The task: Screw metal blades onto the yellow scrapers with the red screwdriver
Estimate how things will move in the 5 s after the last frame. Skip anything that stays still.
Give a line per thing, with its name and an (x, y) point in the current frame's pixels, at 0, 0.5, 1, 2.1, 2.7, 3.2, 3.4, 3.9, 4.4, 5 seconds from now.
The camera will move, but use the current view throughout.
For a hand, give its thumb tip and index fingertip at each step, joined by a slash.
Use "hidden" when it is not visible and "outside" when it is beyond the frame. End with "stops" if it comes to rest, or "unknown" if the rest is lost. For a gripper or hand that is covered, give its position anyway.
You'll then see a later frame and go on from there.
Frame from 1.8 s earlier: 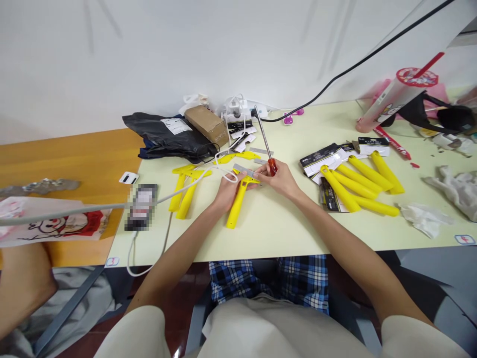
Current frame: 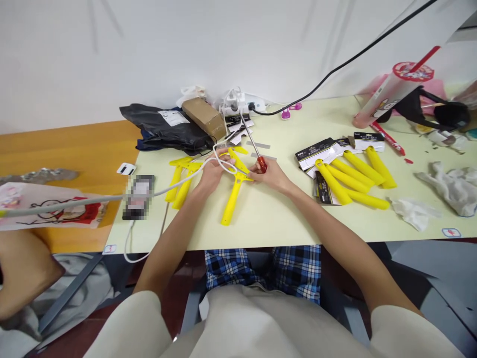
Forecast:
yellow scraper: (233, 198) (234, 192) (240, 193) (255, 185) (260, 186) stops
yellow clamp plate: (238, 160) (241, 164) (242, 166) (244, 162) (249, 161) (249, 160) (250, 160) (251, 161) stops
left hand: (236, 162)/(230, 153) (241, 166)/(232, 166) (241, 168)/(240, 162) (242, 169)/(240, 160) (245, 168)/(245, 158) (243, 166)/(242, 157) (245, 169)/(243, 158) (247, 170)/(248, 162) (243, 163)/(244, 162) (240, 170)/(242, 164)
right hand: (245, 177)/(259, 170) (245, 171)/(264, 167) (247, 171)/(266, 165) (242, 170)/(257, 169) (243, 170)/(260, 168) (243, 168)/(260, 167) (244, 167)/(261, 167) (244, 166)/(261, 167) (244, 165)/(261, 168) (246, 161)/(261, 168)

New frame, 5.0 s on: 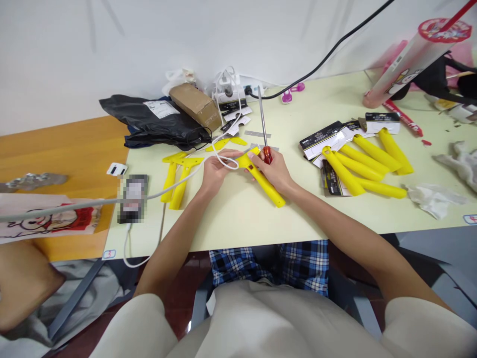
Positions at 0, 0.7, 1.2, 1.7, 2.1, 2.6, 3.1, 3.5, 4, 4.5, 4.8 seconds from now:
red-handled screwdriver: (266, 146) (268, 145) (266, 145) (267, 144) (266, 145) (300, 122) (299, 138) (289, 142) (281, 145) (281, 146) (290, 140)
yellow scraper: (263, 181) (264, 180) (264, 182) (263, 182) (264, 181) (282, 159) (288, 172) (282, 177) (278, 181) (278, 181) (282, 176)
yellow clamp plate: (249, 156) (250, 154) (250, 155) (249, 154) (250, 154) (272, 128) (274, 146) (267, 152) (263, 154) (262, 155) (267, 149)
metal blade: hidden (249, 148) (249, 148) (248, 148) (249, 148) (270, 123) hidden hidden hidden (261, 151) (265, 144)
left hand: (240, 164)/(241, 156) (239, 155)/(238, 152) (241, 158)/(239, 154) (237, 155)/(237, 156) (240, 156)/(239, 159) (246, 159)/(247, 158) (257, 167)/(253, 167) (247, 152)/(244, 154) (257, 158)/(252, 159) stops
right hand: (246, 153)/(263, 160) (244, 161)/(265, 158) (243, 162)/(264, 159) (244, 162)/(261, 158) (244, 162)/(263, 158) (270, 132)/(289, 136) (273, 149)/(287, 150) (265, 156)/(281, 155) (258, 161)/(276, 159) (259, 162)/(269, 159) (264, 155)/(283, 154)

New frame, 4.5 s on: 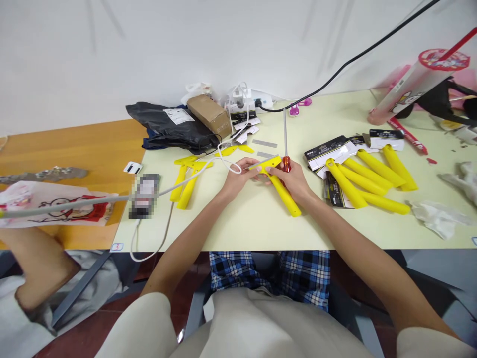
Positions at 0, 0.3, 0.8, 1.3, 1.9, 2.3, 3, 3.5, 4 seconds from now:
red-handled screwdriver: (286, 156) (295, 151) (308, 147) (295, 151) (282, 158) (291, 153) (294, 152) (306, 151) (299, 151)
yellow scraper: (282, 189) (286, 184) (293, 179) (286, 184) (279, 193) (281, 185) (283, 184) (288, 181) (276, 167)
yellow clamp plate: (268, 163) (273, 158) (284, 151) (273, 159) (266, 167) (269, 160) (278, 156) (287, 148) hidden
metal blade: (267, 159) (271, 153) (283, 146) (273, 153) (271, 154) (269, 154) (277, 150) (285, 142) hidden
left hand: (265, 168)/(259, 165) (264, 166)/(260, 165) (274, 175)/(272, 174) (255, 158)/(249, 159) (273, 168)/(268, 161) (262, 150)/(263, 151) (267, 158)/(265, 149) (293, 172)/(286, 149) (286, 166)/(280, 140)
right hand: (264, 169)/(275, 167) (270, 163)/(288, 164) (282, 155)/(298, 158) (270, 166)/(285, 164) (261, 176)/(277, 172) (267, 168)/(285, 166) (272, 162)/(284, 165) (285, 154)/(294, 159) (288, 153)/(282, 153)

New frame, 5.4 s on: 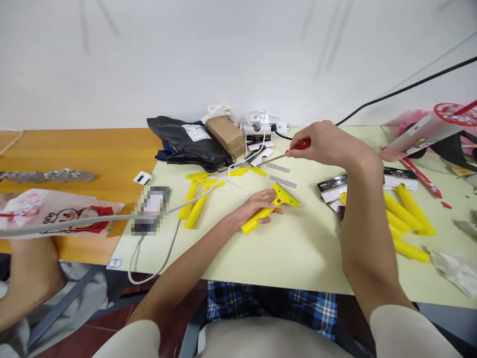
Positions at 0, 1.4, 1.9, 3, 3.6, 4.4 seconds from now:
red-handled screwdriver: (289, 152) (283, 154) (280, 150) (288, 148) (301, 157) (326, 174)
yellow scraper: (266, 212) (265, 212) (265, 212) (260, 205) (253, 197) (256, 204)
yellow clamp plate: (285, 195) (286, 197) (285, 197) (275, 186) (264, 175) (272, 181)
metal blade: (288, 192) (290, 194) (290, 193) (278, 181) (267, 170) (275, 176)
left hand: (276, 207)/(279, 194) (276, 208)/(278, 196) (276, 207)/(278, 196) (271, 197)/(268, 186) (262, 185)/(255, 177) (269, 194)/(263, 182)
right hand: (286, 153)/(294, 156) (281, 159)/(284, 163) (279, 153)/(281, 159) (290, 148)/(292, 155) unknown

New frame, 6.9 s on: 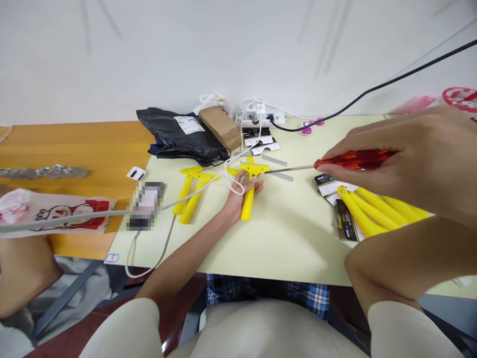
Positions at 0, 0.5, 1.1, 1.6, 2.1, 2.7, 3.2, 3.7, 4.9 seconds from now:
red-handled screwdriver: hidden hidden (314, 163) (293, 146) (290, 149) (306, 141) (309, 149) (316, 143) (423, 252)
yellow scraper: (248, 195) (251, 196) (250, 196) (252, 198) (251, 198) (255, 203) (257, 205) (257, 205) (283, 226)
yellow clamp plate: (255, 169) (259, 168) (258, 168) (261, 171) (261, 172) (271, 177) (273, 180) (274, 181) (305, 200)
metal blade: (256, 164) (260, 162) (260, 162) (263, 166) (263, 167) (273, 172) (275, 175) (276, 175) (309, 196)
left hand: (259, 179)/(247, 171) (263, 185)/(252, 169) (264, 185)/(251, 174) (263, 185)/(252, 176) (265, 186)/(253, 177) (269, 191)/(259, 180) (273, 194)/(262, 183) (273, 194)/(264, 183) (305, 222)/(292, 198)

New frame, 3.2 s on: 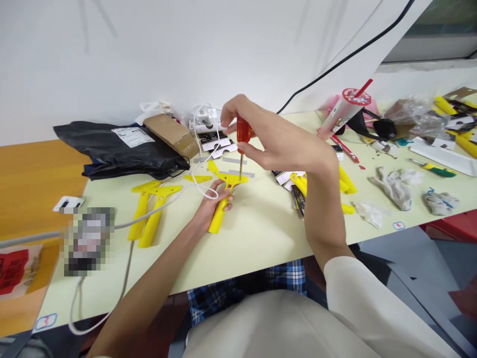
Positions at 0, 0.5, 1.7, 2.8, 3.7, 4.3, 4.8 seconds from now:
red-handled screwdriver: (242, 145) (245, 139) (320, 209) (319, 210) (424, 142) (414, 139) (372, 154)
yellow scraper: (221, 206) (221, 206) (247, 219) (246, 220) (243, 210) stops
yellow clamp plate: (233, 179) (234, 179) (261, 191) (259, 192) (252, 183) stops
metal blade: (233, 174) (235, 173) (263, 186) (259, 186) (251, 177) stops
left hand: (234, 192)/(224, 183) (234, 192)/(226, 183) (263, 210)/(251, 192) (260, 212)/(246, 194) (256, 200)/(243, 186) stops
right hand: (235, 147)/(224, 132) (236, 148)/(231, 133) (317, 218)/(329, 192) (315, 215)/(334, 203) (407, 137)/(448, 136) (398, 139)/(435, 133) unknown

